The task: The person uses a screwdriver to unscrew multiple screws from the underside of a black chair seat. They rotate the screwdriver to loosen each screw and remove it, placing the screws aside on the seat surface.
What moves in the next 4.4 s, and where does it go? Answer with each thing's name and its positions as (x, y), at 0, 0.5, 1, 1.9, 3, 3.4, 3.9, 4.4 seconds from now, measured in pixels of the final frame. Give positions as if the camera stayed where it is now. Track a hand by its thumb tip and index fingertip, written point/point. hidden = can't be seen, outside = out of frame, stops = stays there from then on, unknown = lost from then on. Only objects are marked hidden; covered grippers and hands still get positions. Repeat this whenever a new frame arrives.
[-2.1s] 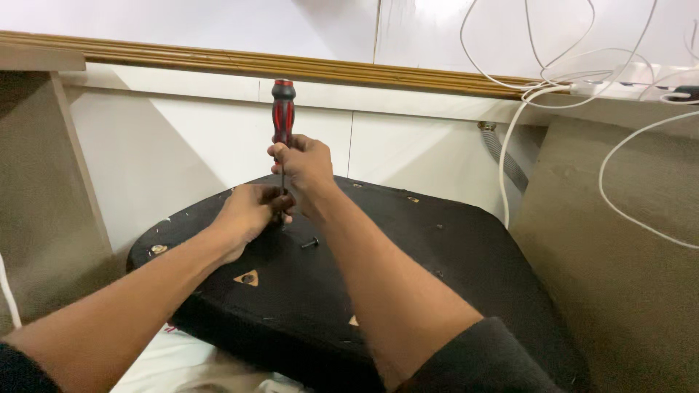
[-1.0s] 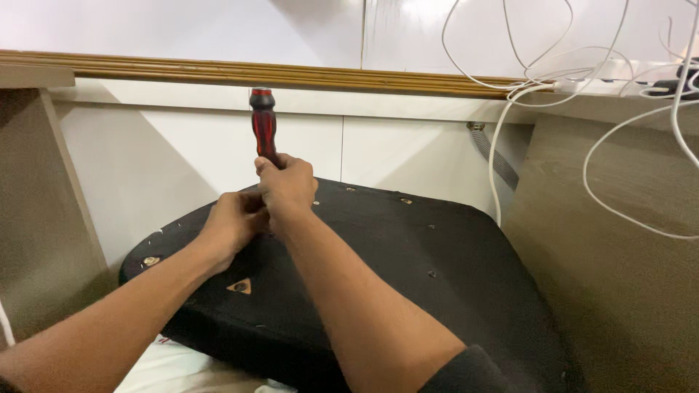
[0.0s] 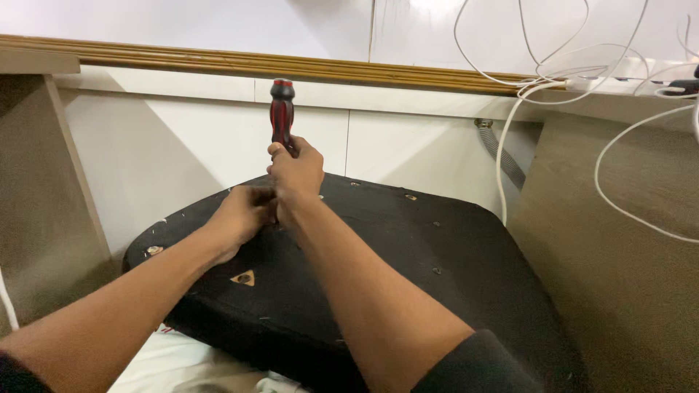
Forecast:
red and black screwdriver: (281, 140) (278, 142) (277, 142) (283, 141) (385, 208) (351, 200) (350, 184) (265, 166)
left hand: (281, 203)/(290, 204) (278, 207)/(285, 199) (276, 206)/(282, 202) (283, 201)/(287, 203) (317, 245)/(315, 239) (307, 232)/(297, 222) (288, 212)/(290, 214) (256, 200)/(265, 199)
right hand: (275, 147)/(275, 143) (275, 151)/(264, 152) (273, 151)/(269, 152) (275, 151)/(278, 143) (389, 203)/(380, 202) (351, 191)/(342, 198) (349, 174)/(343, 179) (262, 163)/(252, 161)

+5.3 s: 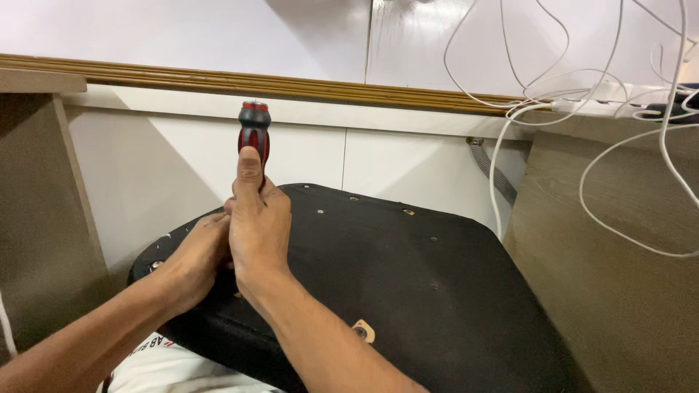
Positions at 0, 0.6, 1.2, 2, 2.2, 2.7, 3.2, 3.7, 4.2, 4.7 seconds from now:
red and black screwdriver: (252, 175) (243, 189) (240, 186) (237, 187) (245, 182) (246, 188) (246, 183) (241, 184) (241, 182) (247, 186)
left hand: (241, 216)/(254, 234) (247, 261)/(234, 272) (252, 268)/(250, 274) (254, 271)/(249, 283) (257, 267)/(252, 274) (259, 277)/(242, 289) (255, 279)/(240, 285) (258, 283)/(241, 290) (256, 274)/(243, 285) (254, 282)/(238, 287)
right hand: (250, 153)/(239, 202) (274, 137)/(254, 202) (241, 179)/(225, 191) (259, 183)/(236, 198) (250, 184)/(246, 195) (259, 185)/(232, 195) (256, 186)/(233, 192) (254, 184)/(225, 193) (242, 188)/(245, 192) (243, 191)/(239, 194)

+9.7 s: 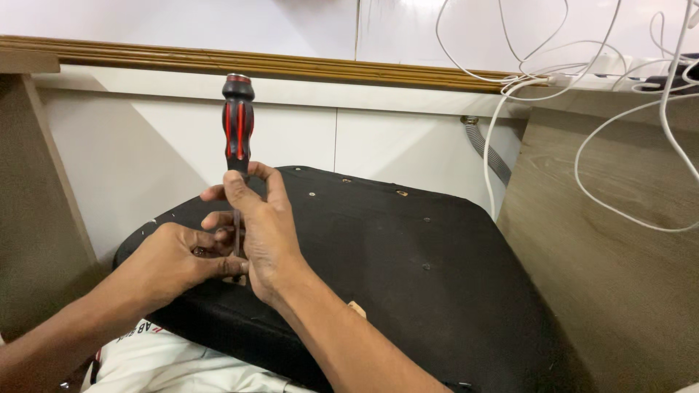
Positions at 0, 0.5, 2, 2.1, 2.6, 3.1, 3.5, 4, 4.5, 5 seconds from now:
left hand: (246, 266)/(233, 278) (242, 266)/(237, 275) (234, 274)/(229, 281) (242, 269)/(229, 282) (245, 266)/(229, 277) (240, 276)/(231, 280) (235, 265)/(236, 274) (244, 262)/(241, 264) (243, 265)/(236, 270) (241, 271)/(230, 276)
right hand: (235, 177)/(236, 174) (238, 170)/(221, 171) (239, 176)/(235, 176) (248, 174)/(225, 177) (250, 173)/(211, 177) (233, 178)/(237, 175) (230, 179)/(229, 175) (242, 174)/(221, 174) (233, 176)/(234, 171) (246, 175)/(237, 177)

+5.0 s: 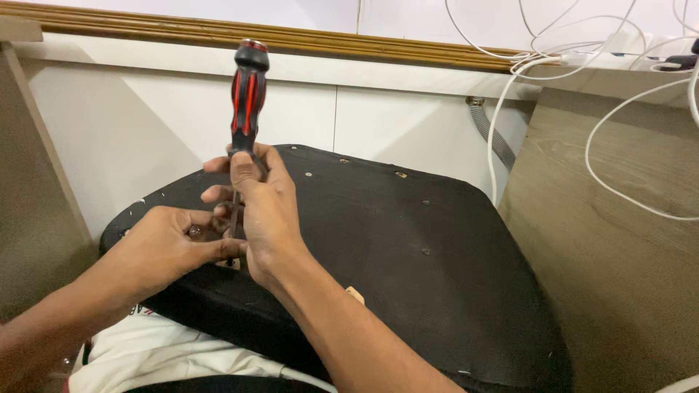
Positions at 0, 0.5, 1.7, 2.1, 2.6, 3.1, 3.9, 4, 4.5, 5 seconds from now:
red and black screwdriver: (242, 140) (231, 138) (237, 137) (226, 134) (223, 131) (236, 131) (228, 129) (239, 129) stops
left hand: (237, 252)/(226, 257) (239, 244)/(233, 250) (237, 246)/(234, 249) (236, 241)/(244, 250) (248, 228)/(245, 245) (239, 230)/(234, 241) (239, 232)/(237, 242) (241, 237)/(232, 246) (238, 230)/(234, 245) (240, 226)/(242, 234)
right hand: (241, 151)/(232, 154) (226, 158)/(233, 149) (242, 152)/(214, 151) (240, 155)/(234, 145) (230, 155)/(220, 147) (205, 177)/(207, 162) (221, 169)/(206, 169) (219, 175)/(214, 176) (230, 181)/(214, 166) (225, 182)/(217, 177)

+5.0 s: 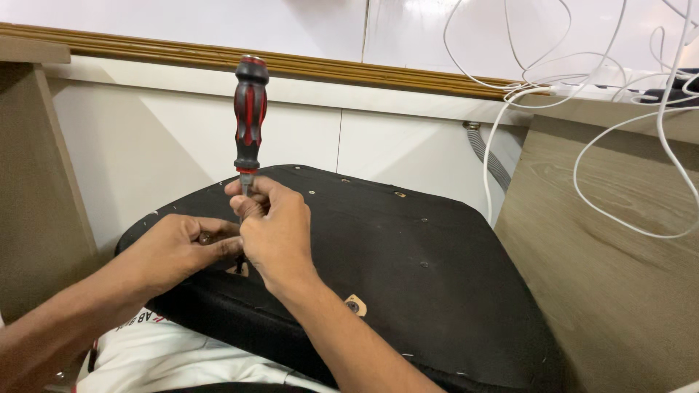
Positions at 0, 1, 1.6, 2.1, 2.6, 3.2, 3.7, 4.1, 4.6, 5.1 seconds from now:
red and black screwdriver: (247, 152) (244, 150) (240, 148) (223, 148) (244, 149) (250, 146) (246, 146) (239, 145) (253, 146) (242, 144)
left hand: (248, 240)/(248, 249) (238, 244)/(237, 261) (240, 245)/(236, 257) (238, 241)/(241, 258) (252, 247)/(252, 261) (248, 233)/(255, 250) (243, 238)/(244, 248) (240, 246)/(242, 257) (246, 238)/(253, 247) (241, 240)/(241, 252)
right hand: (236, 199)/(229, 194) (228, 199)/(224, 196) (227, 200)/(223, 194) (220, 197)/(215, 194) (244, 198)/(225, 196) (240, 195)/(226, 196) (236, 201)/(230, 191) (233, 198)/(221, 196) (245, 200)/(231, 193) (229, 196)/(226, 193)

